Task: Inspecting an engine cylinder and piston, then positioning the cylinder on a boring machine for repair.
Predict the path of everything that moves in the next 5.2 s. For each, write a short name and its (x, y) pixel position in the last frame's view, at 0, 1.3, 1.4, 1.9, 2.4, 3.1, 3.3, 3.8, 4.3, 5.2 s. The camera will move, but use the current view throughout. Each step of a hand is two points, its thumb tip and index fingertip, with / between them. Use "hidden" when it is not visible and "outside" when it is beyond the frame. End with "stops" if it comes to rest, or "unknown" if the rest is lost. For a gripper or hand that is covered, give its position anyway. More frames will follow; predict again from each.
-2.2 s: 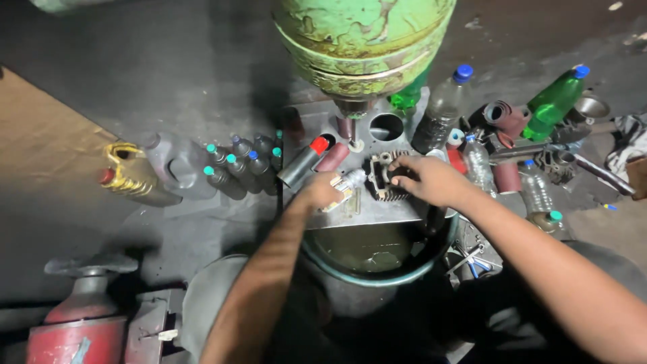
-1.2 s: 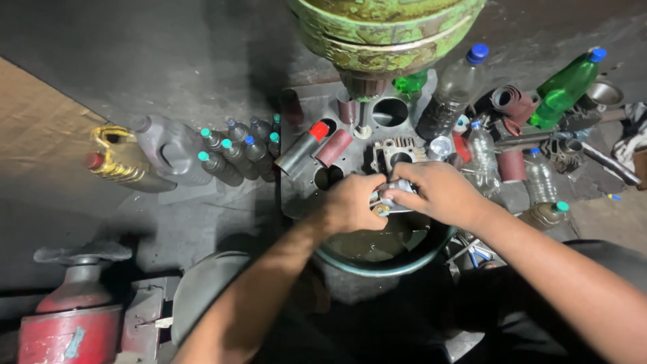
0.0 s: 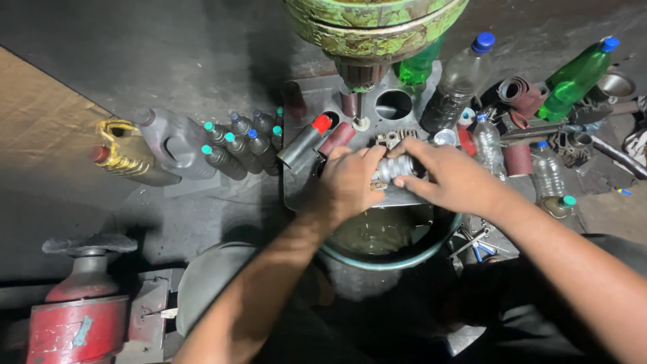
metal cylinder honing head: (374, 173) (377, 180) (379, 181) (386, 187) (387, 177) (388, 179) (388, 179) (388, 174) (386, 175) (387, 181)
left hand: (381, 189)/(384, 152) (377, 187)/(389, 158) (380, 183)/(395, 153) (388, 176)/(408, 153) (389, 173)/(392, 163) (396, 199)/(391, 174) (396, 194)/(391, 169) (392, 189)/(390, 161) (393, 193)/(389, 169) (388, 202)/(387, 180)
right hand: (394, 183)/(393, 159) (405, 197)/(405, 172) (401, 198)/(407, 177) (402, 204)/(408, 184) (407, 201)/(405, 175) (412, 179)/(411, 160) (413, 178)/(413, 167) (417, 169)/(418, 167) (417, 180)/(415, 163) (410, 186)/(407, 175)

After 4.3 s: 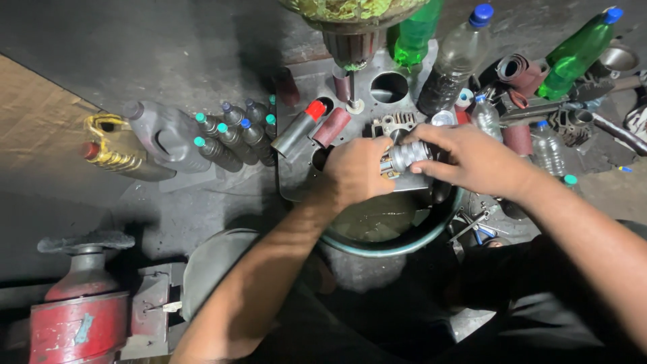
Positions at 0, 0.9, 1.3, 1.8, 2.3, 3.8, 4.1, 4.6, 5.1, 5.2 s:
metal cylinder honing head: (384, 162) (386, 168) (393, 179) (389, 171) (405, 194) (406, 170) (407, 176) (394, 172) stops
left hand: (391, 180)/(387, 156) (387, 190)/(385, 168) (398, 174)/(402, 166) (392, 168)/(392, 160) (418, 202)/(422, 195) (416, 173)/(422, 157) (416, 170)/(426, 157) (400, 173)/(404, 160) (402, 167)/(413, 151) (391, 177)/(398, 159)
right hand: (415, 166)/(413, 149) (408, 173)/(405, 161) (409, 208)/(409, 193) (417, 178)/(415, 163) (417, 163)/(414, 155) (419, 196)/(429, 181) (419, 200)/(428, 185) (420, 185)/(424, 170) (405, 198)/(412, 191) (421, 176)/(420, 163)

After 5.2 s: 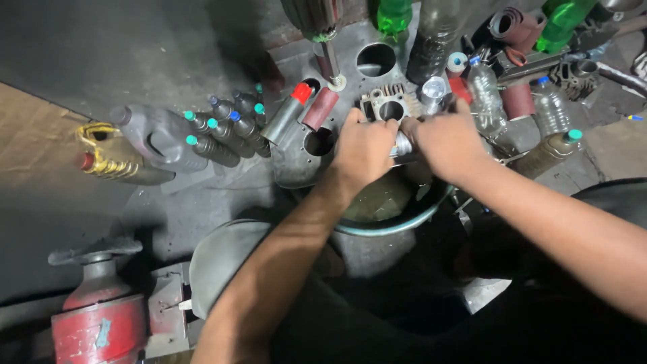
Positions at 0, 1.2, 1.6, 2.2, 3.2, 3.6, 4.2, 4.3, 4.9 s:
metal cylinder honing head: (386, 149) (397, 162) (400, 163) (402, 168) (391, 167) (393, 166) (392, 167) (386, 156) (387, 149)
left hand: (386, 152)/(392, 132) (412, 179)/(412, 168) (406, 196)/(405, 181) (408, 194)/(402, 182) (401, 186)/(388, 165) (402, 184)/(393, 165) (394, 181)/(386, 166) (394, 168)/(386, 152) (386, 143)/(389, 136)
right hand: (418, 148)/(416, 134) (425, 155)/(406, 131) (433, 161)/(418, 141) (426, 163)/(412, 142) (420, 165)/(406, 141) (421, 164)/(408, 140) (422, 171)/(411, 145) (419, 148)/(412, 161) (421, 135)/(415, 160)

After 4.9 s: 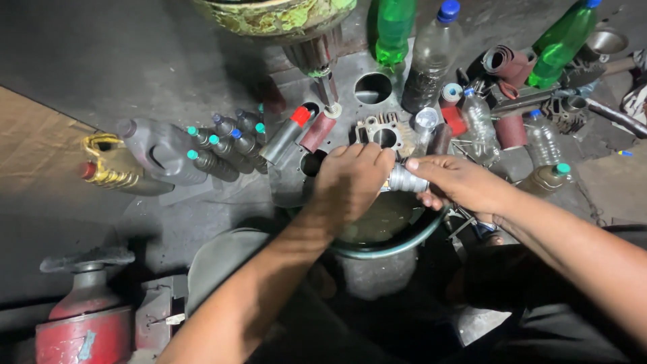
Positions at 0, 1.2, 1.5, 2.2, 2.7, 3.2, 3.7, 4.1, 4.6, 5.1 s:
metal cylinder honing head: (381, 178) (434, 145) (437, 159) (429, 160) (431, 152) (438, 173) (421, 178) (415, 185) (423, 191) (421, 163)
left hand: (380, 173)/(382, 166) (443, 163)/(439, 145) (443, 176)/(443, 156) (432, 166)/(439, 145) (432, 161)/(434, 144) (449, 194)/(452, 183) (437, 200)/(425, 188) (417, 180)/(417, 176) (430, 188)/(435, 181) (436, 179)/(434, 168)
right hand: (412, 167)/(407, 189) (465, 139)/(464, 128) (455, 171)/(466, 166) (452, 168)/(457, 158) (459, 167)/(456, 146) (470, 167)/(458, 144) (446, 176)/(441, 148) (441, 198)/(451, 189) (441, 225)/(456, 222) (456, 159)/(452, 119)

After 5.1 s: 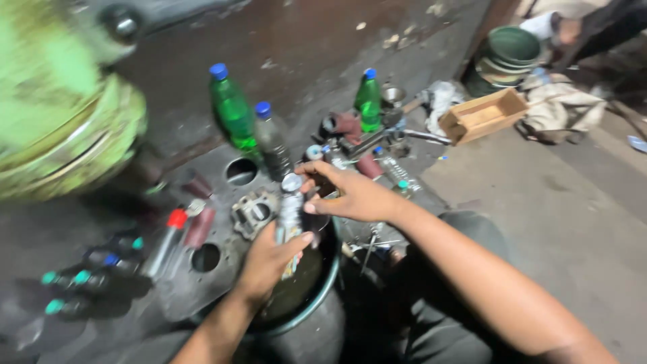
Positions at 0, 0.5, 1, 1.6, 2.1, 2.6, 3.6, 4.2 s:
metal cylinder honing head: (290, 229) (304, 213) (307, 199) (307, 199) (300, 202) (298, 202) (295, 205) (298, 209)
left hand: (307, 237)/(306, 226) (274, 207)/(306, 203) (262, 200)/(287, 192) (264, 201)/(283, 190) (269, 199)/(284, 192) (273, 198)/(289, 190) (281, 195)/(297, 193) (291, 194)/(305, 193)
right hand: (311, 217)/(300, 187) (306, 186)/(290, 202) (321, 168)/(290, 190) (323, 166)/(290, 191) (318, 170)/(283, 195) (317, 170)/(282, 195) (319, 173)/(284, 192) (324, 176)/(287, 197)

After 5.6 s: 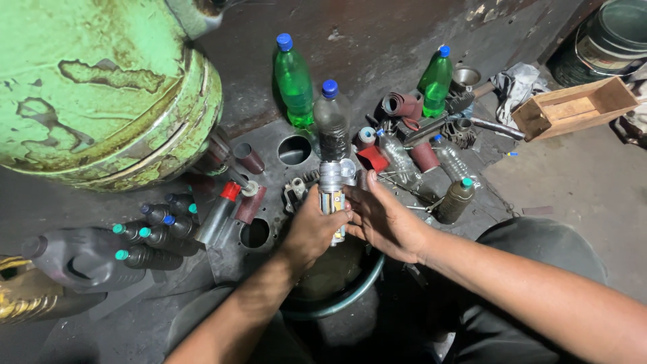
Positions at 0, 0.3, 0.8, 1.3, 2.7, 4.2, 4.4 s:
metal cylinder honing head: (332, 203) (329, 204) (346, 231) (346, 250) (345, 240) (338, 216) (338, 220)
left hand: (349, 212)/(343, 190) (345, 213)/(341, 193) (363, 236)/(362, 224) (369, 262)/(360, 255) (352, 246)/(352, 221) (348, 226)/(339, 205) (352, 229)/(341, 208)
right hand: (375, 173)/(330, 188) (360, 176)/(335, 187) (359, 206)/(348, 189) (365, 236)/(360, 224) (374, 252)/(364, 227) (354, 211)/(355, 196) (356, 206)/(362, 204)

